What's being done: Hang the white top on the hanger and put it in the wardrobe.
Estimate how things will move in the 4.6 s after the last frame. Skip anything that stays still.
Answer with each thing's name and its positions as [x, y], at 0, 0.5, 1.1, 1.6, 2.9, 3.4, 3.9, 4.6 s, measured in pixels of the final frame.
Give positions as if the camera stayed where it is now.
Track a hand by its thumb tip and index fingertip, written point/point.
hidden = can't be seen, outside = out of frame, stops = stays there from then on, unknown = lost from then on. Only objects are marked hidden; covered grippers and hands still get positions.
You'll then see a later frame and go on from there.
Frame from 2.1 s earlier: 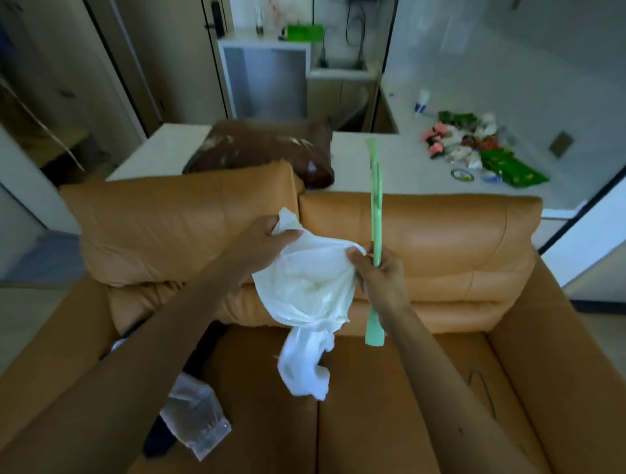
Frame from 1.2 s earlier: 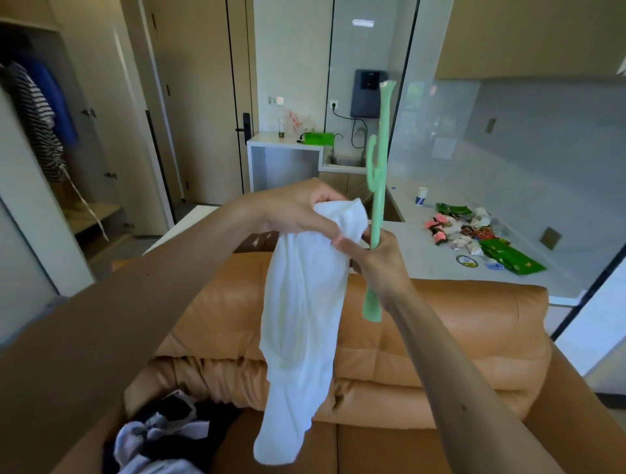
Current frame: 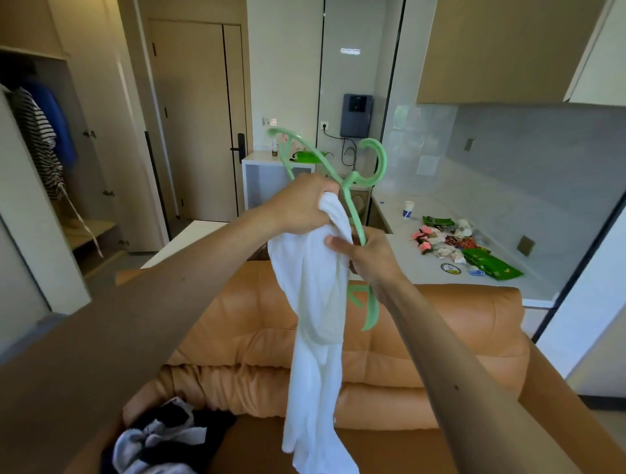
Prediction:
white long-sleeved top: [315, 303] [319, 286] [306, 272] [291, 291] [322, 296] [327, 315] [332, 308] [321, 315]
green plastic hanger: [348, 200] [370, 204] [358, 194] [371, 180] [371, 179] [391, 189] [413, 212] [372, 211]
left hand: [321, 216]/[325, 213] [272, 179]/[284, 182] [211, 195]/[201, 197] [262, 175]/[269, 175] [349, 200]/[354, 209] [311, 283]/[313, 277] [310, 243]/[303, 247] [303, 241]/[311, 234]
right hand: [330, 242]/[337, 245] [355, 246]/[359, 243] [340, 231]/[344, 231] [352, 207]/[354, 217] [343, 222]/[345, 201] [372, 225]/[377, 223] [396, 245]/[398, 244] [361, 244]/[359, 249]

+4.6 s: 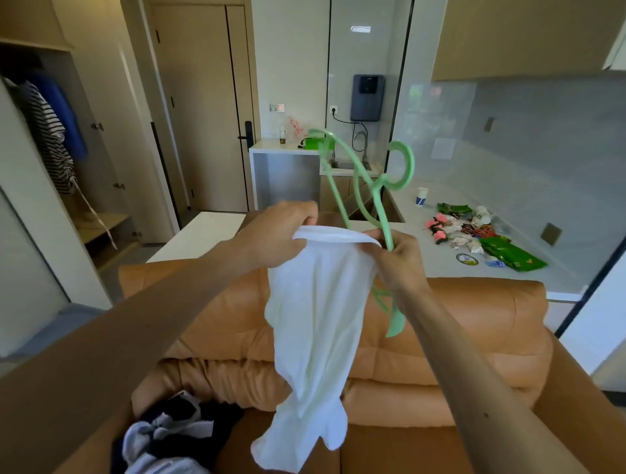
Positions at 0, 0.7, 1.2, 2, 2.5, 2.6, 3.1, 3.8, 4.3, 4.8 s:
white long-sleeved top: [315, 323] [339, 299] [297, 320] [272, 291] [268, 300] [260, 310] [265, 300] [272, 306] [294, 306] [299, 321]
green plastic hanger: [374, 203] [415, 205] [455, 219] [351, 254] [324, 229] [319, 226] [310, 207] [231, 208] [264, 247] [295, 258]
left hand: [296, 239]/[303, 232] [287, 228]/[289, 240] [304, 191]/[303, 206] [304, 201]/[297, 221] [311, 211]/[312, 218] [308, 208]/[309, 215] [300, 198]/[307, 209] [229, 202]/[235, 213] [247, 241]/[255, 244] [280, 253]/[276, 240]
right hand: [361, 241]/[359, 247] [399, 234]/[400, 242] [483, 235]/[451, 262] [380, 257]/[385, 289] [376, 216]/[359, 250] [416, 216]/[380, 236] [275, 295]/[288, 290] [402, 283]/[392, 275] [370, 227]/[375, 234] [352, 232]/[348, 239]

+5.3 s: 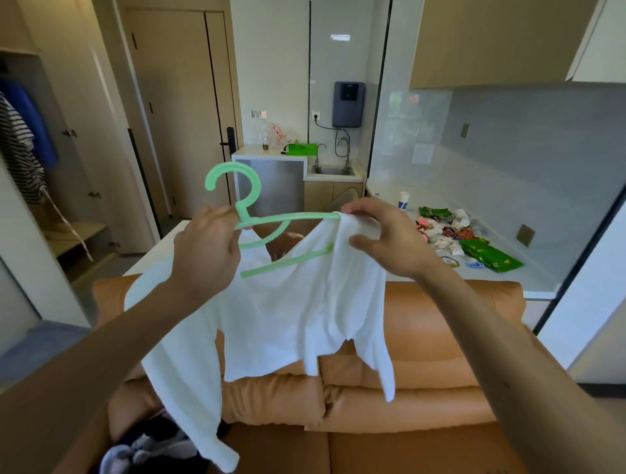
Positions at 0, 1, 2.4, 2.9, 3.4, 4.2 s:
white long-sleeved top: [279, 313] [307, 299] [290, 296] [302, 307] [302, 305] [197, 375]
green plastic hanger: [256, 233] [302, 208] [275, 199] [300, 214] [283, 221] [124, 277]
left hand: [232, 229]/[236, 222] [255, 220]/[233, 196] [237, 200]/[237, 215] [220, 216]/[212, 239] [223, 209]/[220, 222] [15, 335]/[34, 337]
right hand: [354, 238]/[345, 214] [367, 217]/[361, 216] [347, 205]/[351, 203] [379, 210]/[398, 230] [366, 228]/[360, 244] [202, 299]/[192, 309]

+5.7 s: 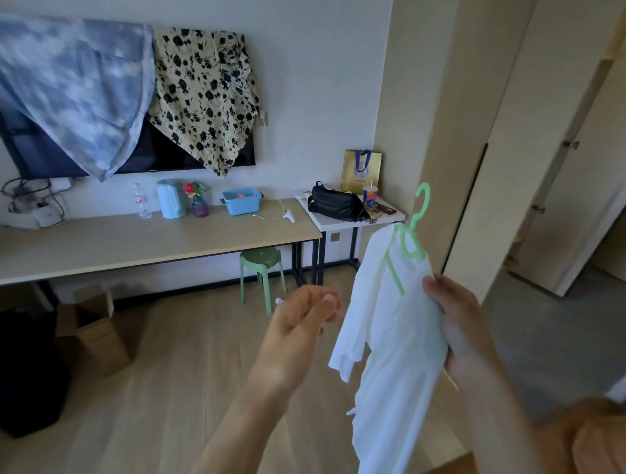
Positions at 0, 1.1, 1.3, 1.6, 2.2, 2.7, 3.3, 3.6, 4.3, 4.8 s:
white long-sleeved top: [396, 337] [458, 222] [500, 210] [552, 203] [619, 183] [621, 163] [570, 131] [547, 115] [519, 114] [517, 115]
green plastic hanger: [409, 242] [474, 167] [515, 158] [568, 152] outside outside [578, 104] [558, 85] [531, 72] [528, 76]
left hand: [327, 301]/[343, 302] [435, 182]/[442, 195] [481, 176]/[484, 185] [535, 165]/[538, 172] [615, 149]/[615, 156] [614, 143]/[617, 143] [566, 120]/[567, 121] [550, 109]/[551, 109] [540, 99]/[541, 99] [538, 102]/[539, 102]
right hand: [420, 281]/[409, 292] [470, 186]/[464, 194] [508, 178]/[501, 183] [563, 168]/[556, 176] outside outside/[625, 145] [578, 113]/[575, 118] [554, 88]/[550, 93] [525, 77]/[520, 80] [519, 83]/[517, 86]

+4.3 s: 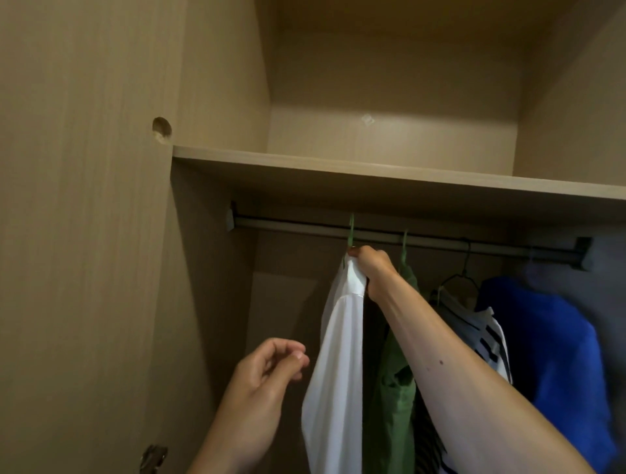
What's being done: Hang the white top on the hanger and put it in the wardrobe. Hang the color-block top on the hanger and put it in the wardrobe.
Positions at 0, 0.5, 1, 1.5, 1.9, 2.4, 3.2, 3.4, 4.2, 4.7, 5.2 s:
white long-sleeved top: [337, 371] [342, 373] [342, 383] [365, 369] hidden hidden hidden hidden hidden hidden hidden
green plastic hanger: [351, 237] [353, 248] [355, 251] [361, 265] hidden hidden hidden hidden hidden hidden hidden
left hand: [296, 348]/[305, 350] [304, 358]/[314, 359] [320, 361]/[331, 364] [257, 443]/[246, 439] unknown
right hand: [348, 251]/[354, 257] [350, 265]/[350, 273] [354, 262]/[357, 274] [274, 347]/[280, 342] unknown

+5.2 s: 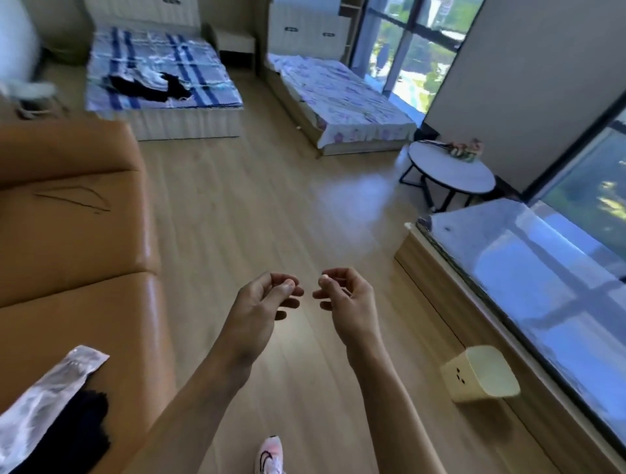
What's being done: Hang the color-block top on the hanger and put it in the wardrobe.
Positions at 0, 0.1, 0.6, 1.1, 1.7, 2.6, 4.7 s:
black and grey color-block top: [51, 420] [51, 420] [51, 420] [51, 420] outside [16, 431] hidden
left hand: [286, 279]/[300, 283] [265, 246]/[278, 250] [129, 180]/[139, 183] outside outside [10, 343]/outside unknown
right hand: [324, 276]/[321, 277] [302, 243]/[300, 243] [153, 177]/[151, 179] outside outside outside unknown

